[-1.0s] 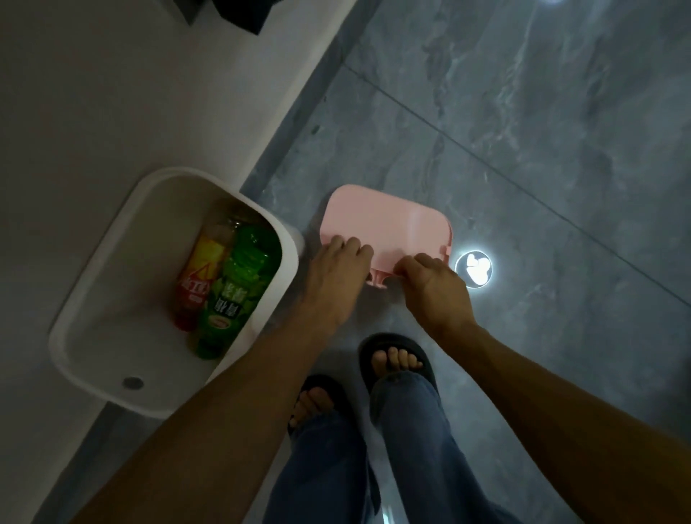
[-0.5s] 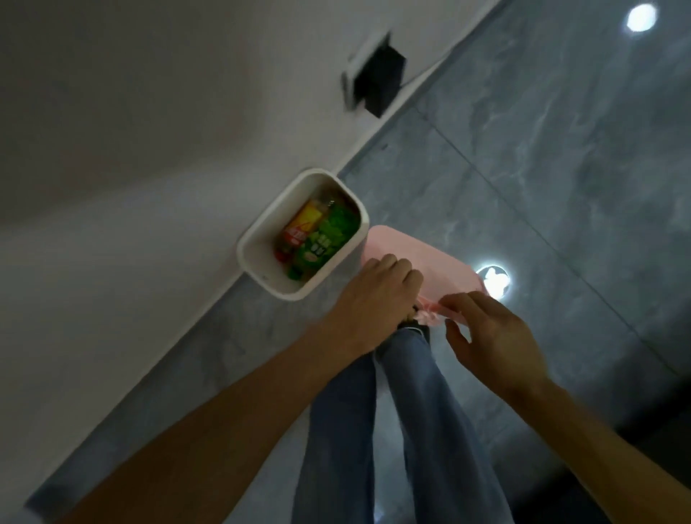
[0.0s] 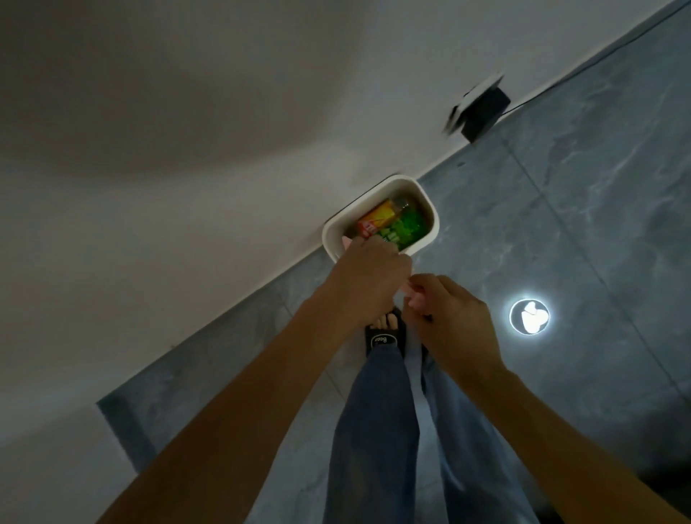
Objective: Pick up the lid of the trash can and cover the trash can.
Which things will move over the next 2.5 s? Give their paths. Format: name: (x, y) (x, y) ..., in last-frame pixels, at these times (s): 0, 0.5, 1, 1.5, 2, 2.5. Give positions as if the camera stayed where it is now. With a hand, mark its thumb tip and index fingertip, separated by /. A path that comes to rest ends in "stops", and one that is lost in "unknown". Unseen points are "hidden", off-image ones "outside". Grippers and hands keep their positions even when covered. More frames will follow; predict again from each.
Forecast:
pink trash can lid: (383, 272) (382, 229) (384, 231) (382, 224) (380, 226) (377, 227)
left hand: (388, 282)/(403, 269) (381, 272)/(379, 241) (387, 271)/(387, 240) (387, 268)/(384, 233) (389, 276)/(382, 239) (389, 278)/(381, 242)
right hand: (409, 300)/(412, 286) (401, 260)/(394, 261) (398, 256)/(394, 262) (397, 252)/(399, 257) (393, 256)/(397, 263) (399, 261)/(394, 270)

